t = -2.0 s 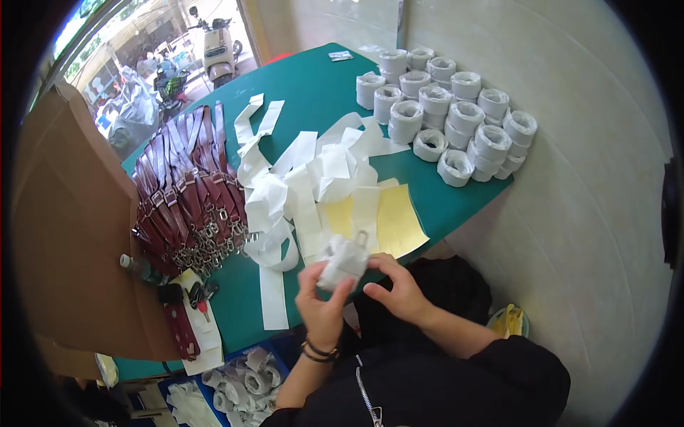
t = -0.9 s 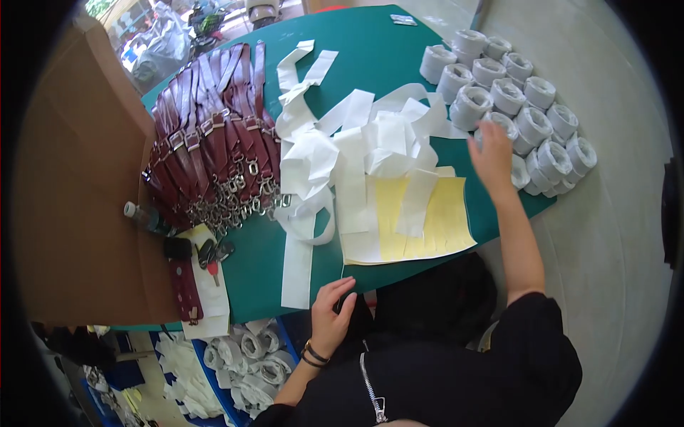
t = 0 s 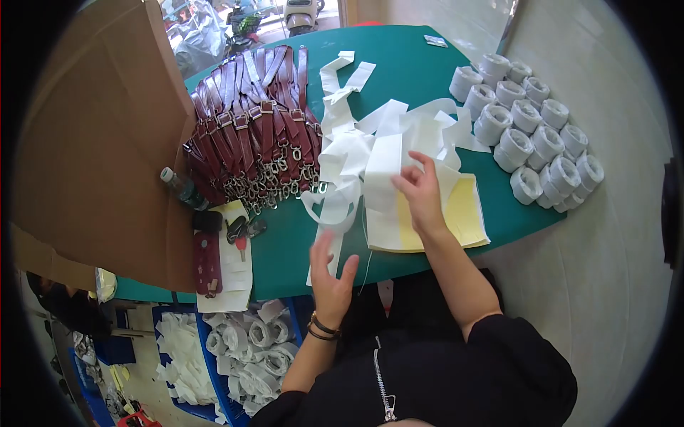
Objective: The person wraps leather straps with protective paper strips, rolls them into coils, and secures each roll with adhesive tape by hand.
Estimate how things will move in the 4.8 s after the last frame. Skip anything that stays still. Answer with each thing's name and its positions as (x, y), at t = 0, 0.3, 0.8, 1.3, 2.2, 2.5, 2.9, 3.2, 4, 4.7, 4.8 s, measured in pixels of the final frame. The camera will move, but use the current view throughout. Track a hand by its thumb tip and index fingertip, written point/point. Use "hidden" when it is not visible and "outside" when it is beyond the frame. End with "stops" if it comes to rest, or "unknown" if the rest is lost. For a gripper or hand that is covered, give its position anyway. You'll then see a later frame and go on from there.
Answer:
long white paper sleeve: (385, 165) (386, 233) (370, 274) (336, 333) (305, 289) (317, 283) (328, 276) (302, 282) (292, 279) (308, 292) (306, 293)
maroon leather strap with metal clasps: hidden hidden hidden hidden hidden hidden hidden hidden (267, 139) (292, 178) (291, 178)
left hand: (347, 250)/(341, 238) (378, 280)/(379, 272) (303, 370)/(305, 369) (316, 340)/(301, 310) (307, 289)/(310, 289) (320, 281)/(322, 280) (328, 279)/(330, 279) (304, 279)/(306, 282) (287, 275)/(289, 270) (313, 290)/(308, 284) (313, 290)/(308, 284)
right hand: (393, 178)/(407, 155) (403, 255)/(390, 232) (426, 158)/(408, 153) (344, 304)/(335, 295) (403, 189)/(413, 163) (397, 218)/(398, 198) (372, 224)/(376, 220) (317, 166)/(318, 167) (276, 146)/(277, 145) (295, 208)/(285, 183) (292, 211)/(283, 186)

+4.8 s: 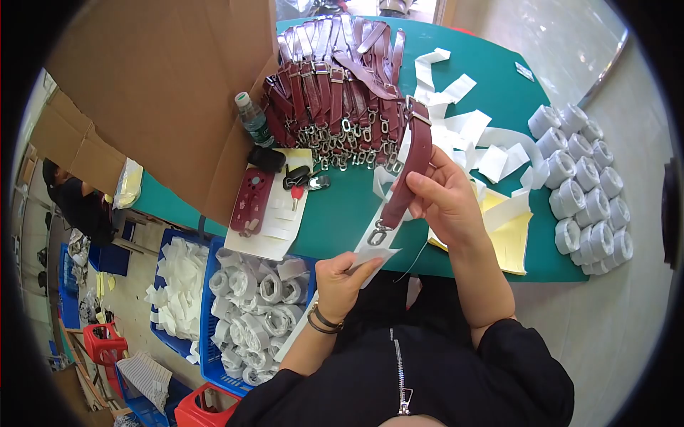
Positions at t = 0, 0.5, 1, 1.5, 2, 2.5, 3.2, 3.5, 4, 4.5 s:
long white paper sleeve: (371, 262) (375, 264) (373, 267) (376, 272) (388, 275) (394, 287) (408, 285) (413, 290) (410, 294) (394, 284)
maroon leather strap with metal clasps: (419, 144) (419, 150) (390, 175) (400, 164) (425, 185) (414, 197) (439, 186) (435, 188) (418, 202) (411, 208)
left hand: (378, 261)/(374, 254) (381, 264)/(376, 257) (379, 263)/(379, 257) (379, 270)/(379, 267) (395, 279)/(393, 263) (397, 290)/(401, 270) (409, 290)/(411, 273) (408, 287)/(415, 275) (417, 296)/(418, 277) (403, 288)/(404, 268)
right hand: (413, 175)/(403, 148) (413, 182)/(404, 155) (383, 243)/(372, 218) (394, 222)/(372, 212) (431, 285)/(417, 271) (421, 302)/(418, 288) (443, 283)/(443, 269) (444, 287)/(444, 271) (427, 288)/(427, 269) (411, 260)/(398, 248)

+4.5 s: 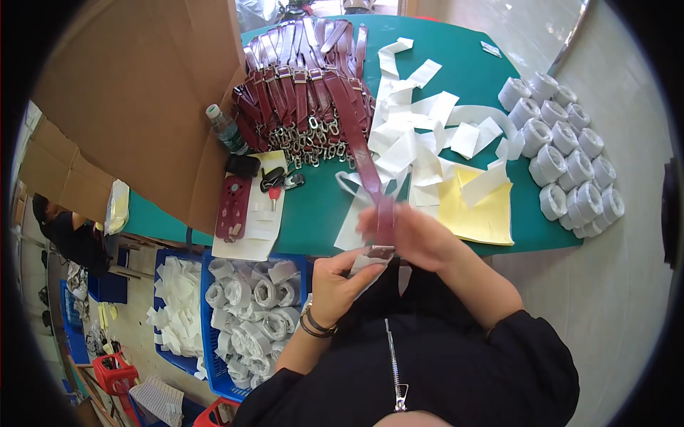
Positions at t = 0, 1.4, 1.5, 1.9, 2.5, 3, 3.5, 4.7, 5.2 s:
long white paper sleeve: (370, 265) (372, 279) (373, 280) (365, 276) (372, 265) (372, 261) (394, 255) (404, 265) (194, 369)
maroon leather strap with metal clasps: (374, 187) (387, 214) (400, 201) (429, 134) (410, 183) (404, 241) (418, 255) hidden hidden
left hand: (379, 268)/(378, 247) (371, 279)/(371, 268) (374, 283)/(375, 277) (381, 243)/(382, 238) (378, 253)/(379, 248) (384, 254)/(383, 243) (394, 252)/(396, 240) (412, 260)/(415, 247) unknown
right hand: (380, 237)/(367, 228) (401, 152)/(349, 159) (413, 120)/(365, 123) (369, 240)/(326, 212) (411, 185)/(388, 169) (405, 248)/(405, 234) (429, 259)/(432, 249) (427, 263)/(422, 243) (329, 321)/(286, 306)

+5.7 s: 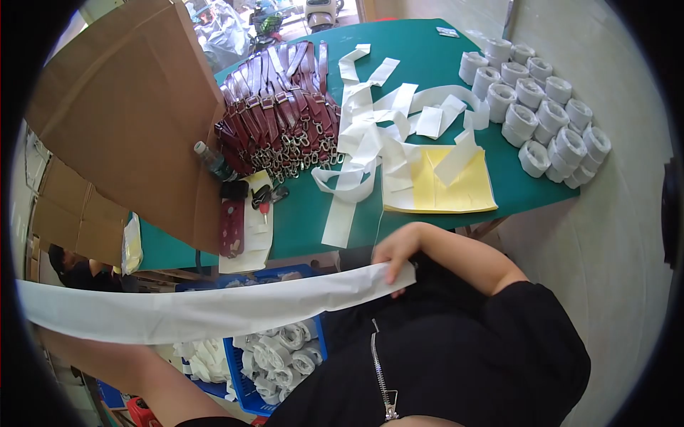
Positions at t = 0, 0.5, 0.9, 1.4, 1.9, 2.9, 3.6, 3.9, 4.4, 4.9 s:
long white paper sleeve: (214, 312) (422, 296) (432, 282) (409, 215) (385, 218) (438, 224) (402, 188) (403, 177) (377, 228) (403, 256)
right hand: (392, 284)/(382, 290) (598, 300)/(593, 292) (482, 310)/(452, 306) (417, 232)/(400, 223) (386, 228)/(371, 218) (449, 210)/(439, 198) (429, 165)/(398, 159) (398, 195)/(393, 169) (393, 253)/(390, 242) (411, 236)/(396, 254)

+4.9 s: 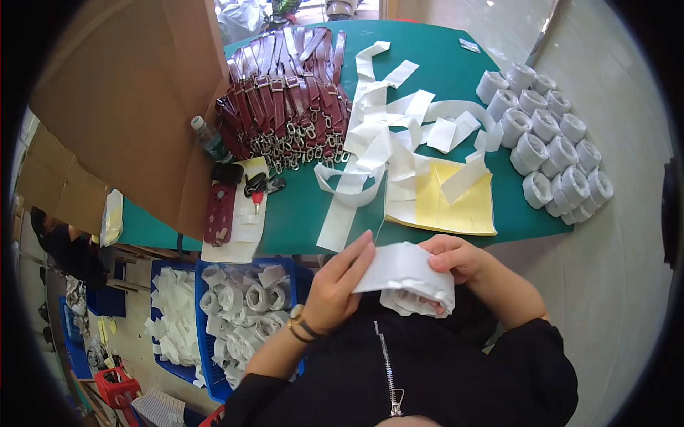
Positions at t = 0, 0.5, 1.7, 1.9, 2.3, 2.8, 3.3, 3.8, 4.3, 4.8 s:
long white paper sleeve: (411, 280) (402, 229) (316, 258) (300, 249) (311, 249) (396, 241) stops
small strip of adhesive tape: hidden hidden hidden hidden hidden hidden (428, 191) (430, 193) (428, 187) (468, 184)
left hand: (374, 274)/(373, 245) (381, 252)/(390, 249) (316, 246)/(324, 236) (298, 237)/(302, 226) (316, 236)/(315, 222) (395, 229)/(403, 216) (393, 228)/(401, 213) (393, 228)/(397, 205) (394, 227)/(396, 199) (393, 226)/(396, 199)
right hand: (423, 261)/(402, 275) (419, 227)/(404, 208) (368, 208)/(361, 195) (350, 122)/(351, 116) (416, 213)/(419, 211) (429, 211)/(435, 202) (432, 195)/(431, 187) (429, 193)/(432, 186) (430, 199)/(429, 194) (488, 174)/(486, 172)

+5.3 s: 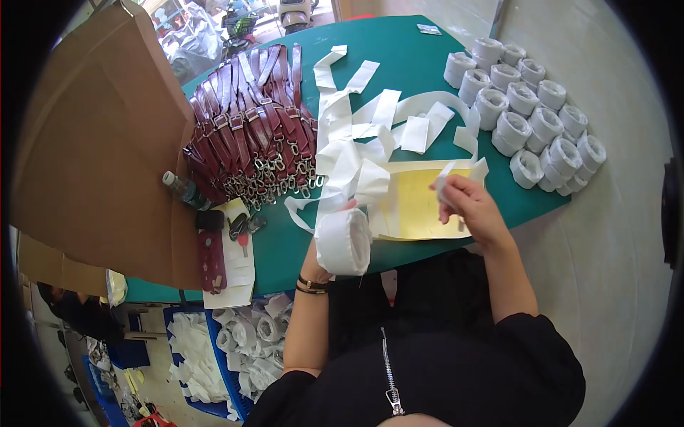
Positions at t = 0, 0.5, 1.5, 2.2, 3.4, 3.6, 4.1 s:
long white paper sleeve: (343, 241) (345, 240) (385, 251) (373, 289) (380, 238) (382, 249) (389, 261)
small strip of adhesive tape: (444, 184) (368, 242) (358, 248) hidden hidden hidden hidden
left hand: (349, 229)/(357, 209) (341, 228)/(349, 213) (363, 248)/(362, 228) (352, 248)/(375, 244) (358, 229)/(371, 230) (357, 233)/(373, 229) (373, 258)/(377, 238)
right hand: (444, 190)/(439, 191) (371, 235)/(376, 230) (377, 241)/(385, 233) (384, 258)/(380, 246) (421, 257)/(413, 250) (415, 269)/(416, 269) (411, 268)/(408, 267)

